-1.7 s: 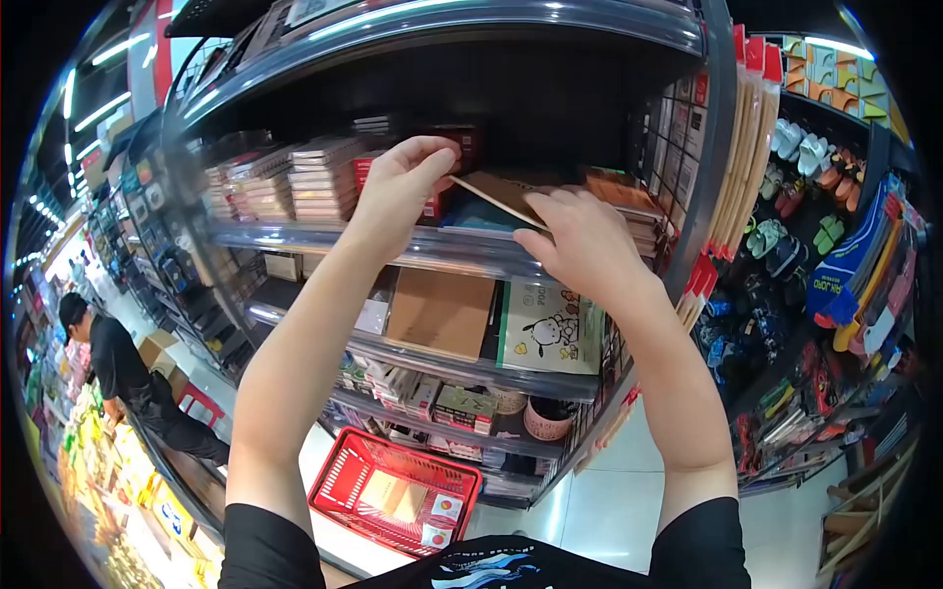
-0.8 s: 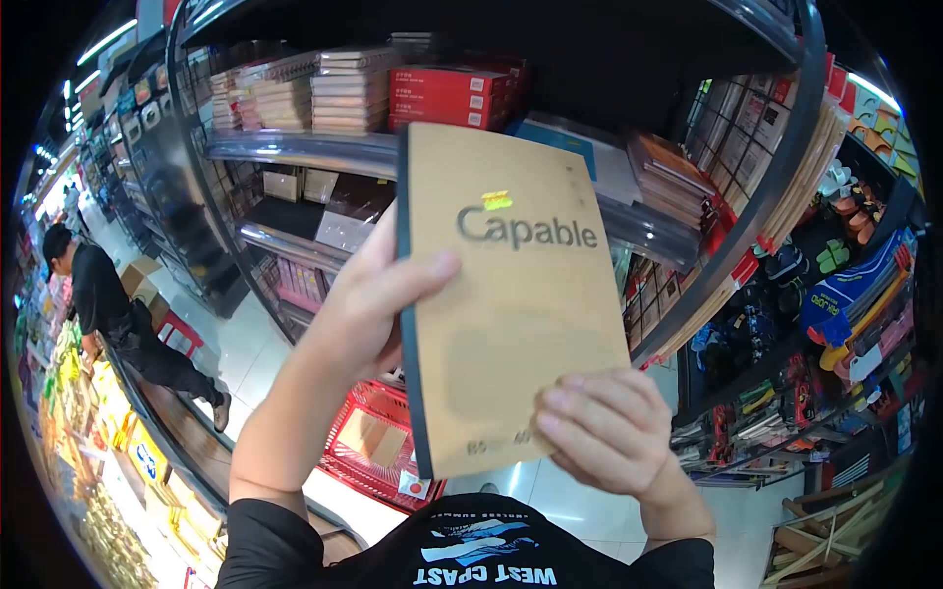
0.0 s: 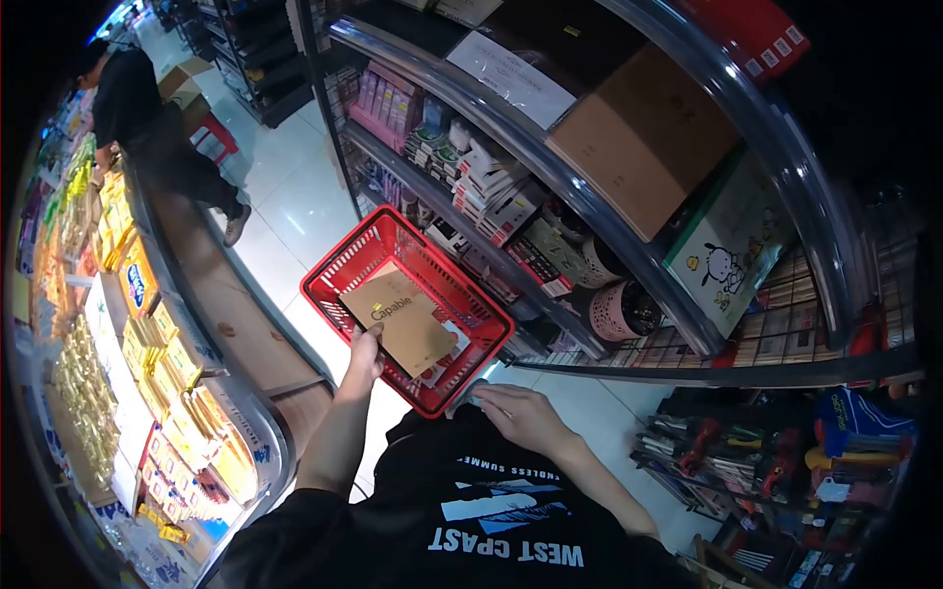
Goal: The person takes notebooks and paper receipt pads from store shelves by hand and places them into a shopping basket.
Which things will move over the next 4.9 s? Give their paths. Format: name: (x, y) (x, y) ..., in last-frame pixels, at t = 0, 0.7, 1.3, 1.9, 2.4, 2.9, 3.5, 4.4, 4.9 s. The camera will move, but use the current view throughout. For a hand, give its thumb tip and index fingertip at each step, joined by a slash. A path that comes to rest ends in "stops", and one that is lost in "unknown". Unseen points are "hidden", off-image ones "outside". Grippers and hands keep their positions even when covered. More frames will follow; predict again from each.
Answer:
blue and white Workstyle notebook: hidden hidden (850, 181) (814, 144) (865, 202) (750, 298) (424, 326) (402, 308) (402, 307)
left hand: (380, 325)/(378, 313) (406, 329)/(398, 316) (480, 308)/(478, 283) (491, 348)/(491, 323) (567, 295)/(590, 301) (709, 367)/(709, 266) (398, 361)/(399, 329) (411, 341)/(391, 325) (446, 314)/(433, 281)
right hand: (487, 407)/(481, 393) (499, 396)/(492, 382) (869, 238)/(866, 218) (852, 204)/(843, 208) (889, 299)/(892, 310) (729, 492)/(752, 484) (528, 385)/(530, 378) (582, 583)/(534, 570) outside

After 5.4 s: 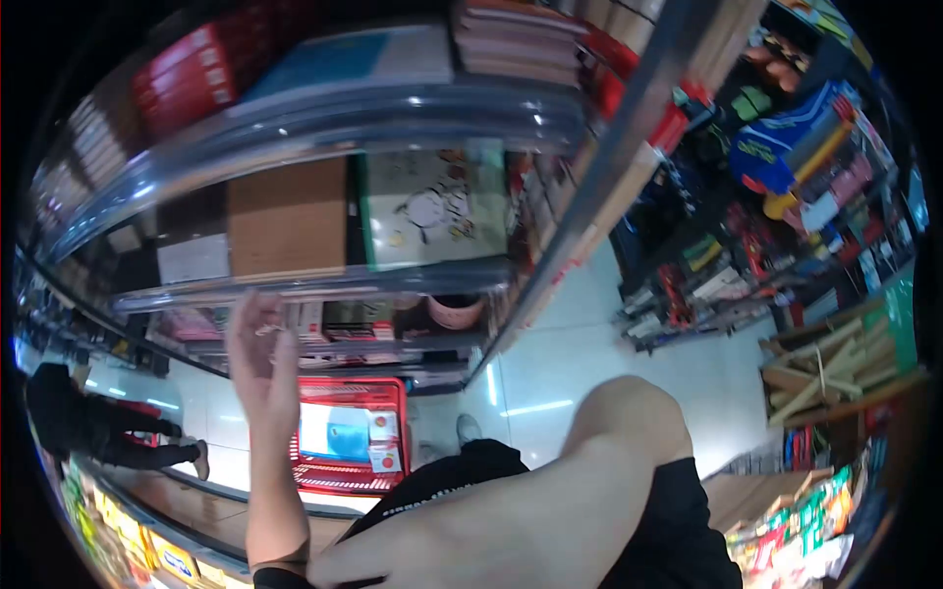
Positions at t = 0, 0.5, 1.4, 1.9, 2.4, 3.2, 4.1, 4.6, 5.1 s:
blue and white Workstyle notebook: (358, 62) (358, 62) (344, 19) (307, 121) (348, 390) (320, 442) (334, 437) stops
left hand: (289, 337)/(255, 289) (220, 175)/(205, 110) (216, 159)/(187, 100) (130, 145)/(224, 132) (280, 493)/(274, 424) (312, 459)/(304, 452) (333, 456)/(324, 451) (358, 451)/(357, 451) (400, 448)/(401, 451)
right hand: outside (358, 69)/(338, 47) outside/(390, 1) (312, 245)/(284, 217) (493, 435)/(477, 411) (433, 438)/(437, 438) (425, 441)/(426, 440) (437, 440)/(433, 437) (488, 449)/(488, 450)

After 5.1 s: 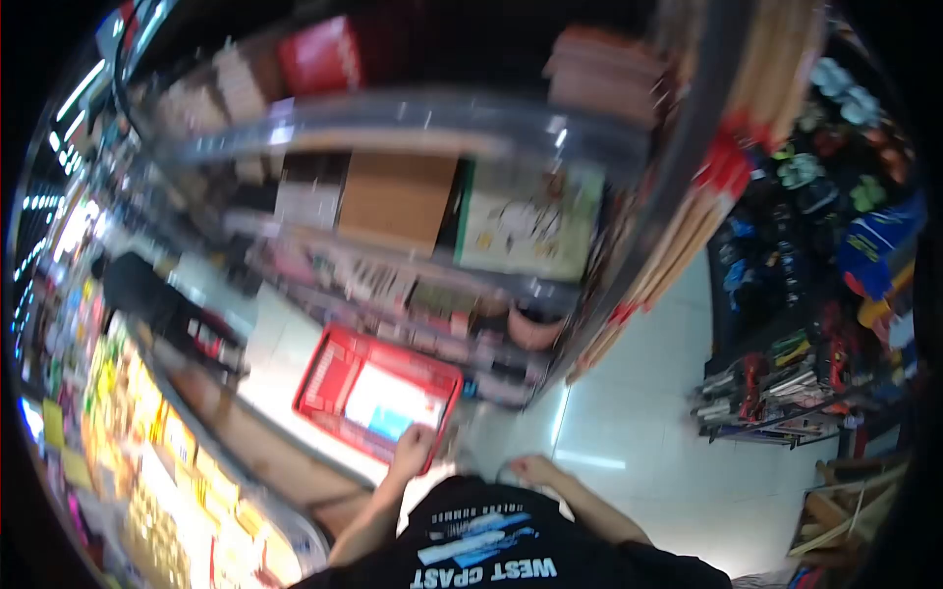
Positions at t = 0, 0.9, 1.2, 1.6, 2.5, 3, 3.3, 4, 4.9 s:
orange receipt pad: (607, 52) (607, 52) (607, 52) (607, 52) (608, 38) (602, 38) (594, 20) (334, 266) (376, 411)
left hand: (431, 431)/(431, 435) (407, 430)/(409, 429) (374, 345)/(384, 336) (478, 21)/(490, 22) (582, 14)/(556, 41) outside outside (271, 316)/(256, 285) (375, 428)/(372, 419)
right hand: (512, 468)/(512, 469) (506, 458)/(506, 459) (474, 477)/(471, 479) (518, 448)/(517, 446) (524, 457)/(522, 456) (525, 456)/(523, 456) (527, 454)/(525, 453) (469, 399)/(454, 402) (401, 422)/(406, 416)

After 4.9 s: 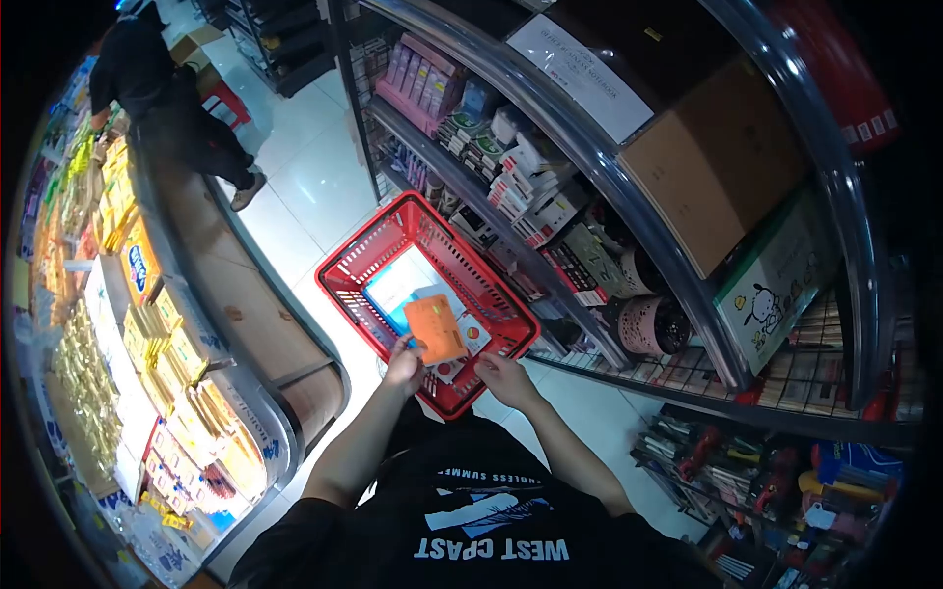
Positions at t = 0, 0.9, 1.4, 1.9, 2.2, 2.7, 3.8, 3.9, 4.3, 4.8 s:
orange receipt pad: (887, 306) (887, 306) (887, 306) (889, 298) (889, 294) (883, 281) (874, 251) (869, 234) (879, 244) (717, 222)
left hand: (428, 351)/(424, 334) (499, 314)/(499, 298) unknown
right hand: (478, 368)/(479, 357) (526, 408)/(521, 404) (536, 418)/(530, 417) (541, 426)/(535, 423) (539, 429)/(534, 425) (540, 429)/(535, 422) (547, 428)/(540, 423) (545, 429)/(538, 425) (549, 423)/(541, 421) (537, 432)/(531, 429)

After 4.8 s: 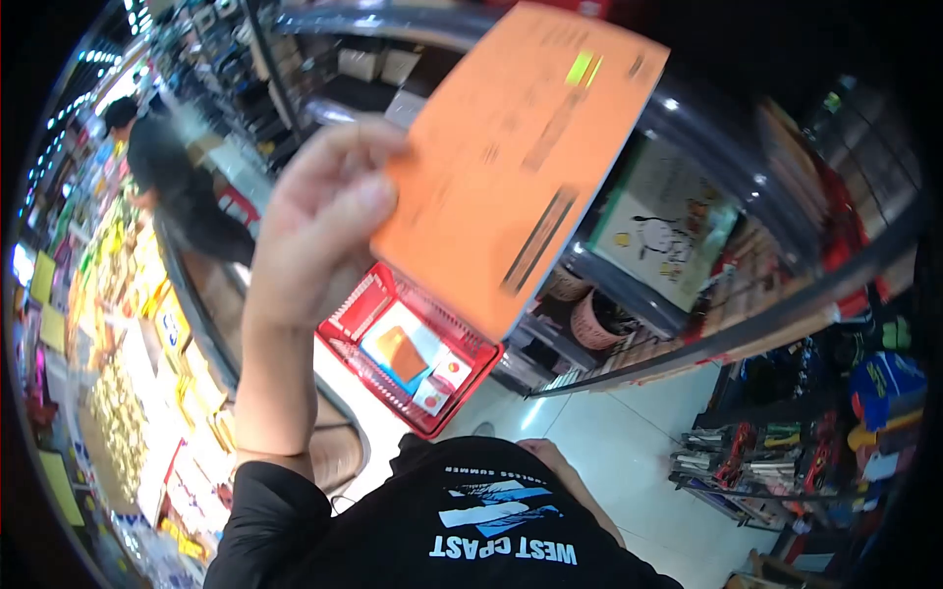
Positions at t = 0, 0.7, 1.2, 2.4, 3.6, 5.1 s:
orange receipt pad: (516, 169) (397, 349) stops
tan receipt pads with green binding: (796, 155) hidden hidden (798, 147) (798, 146) (745, 132)
left hand: (384, 187)/(399, 136) (379, 353)/(379, 347) (410, 350)/(413, 346) (809, 143)/(766, 117) (806, 104)/(792, 109) (692, 29)/outside

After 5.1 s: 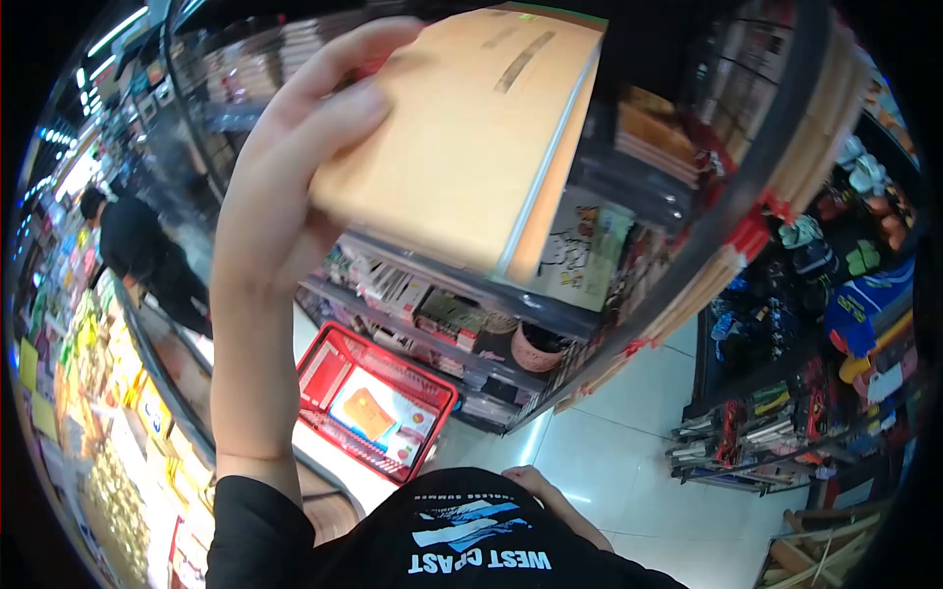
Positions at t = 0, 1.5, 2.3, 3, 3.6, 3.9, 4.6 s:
tan receipt pads with green binding: (471, 140) (351, 410) (373, 417) stops
left hand: (383, 95)/(403, 40) (370, 427)/(358, 422) (367, 363)/(368, 349) (654, 111)/(637, 95) (653, 90)/(637, 82) (661, 83)/(636, 70) (648, 96)/(637, 93)
right hand: (503, 476)/(501, 476) (491, 482)/(492, 485) (484, 464)/(484, 466) (498, 472)/(496, 476) stops

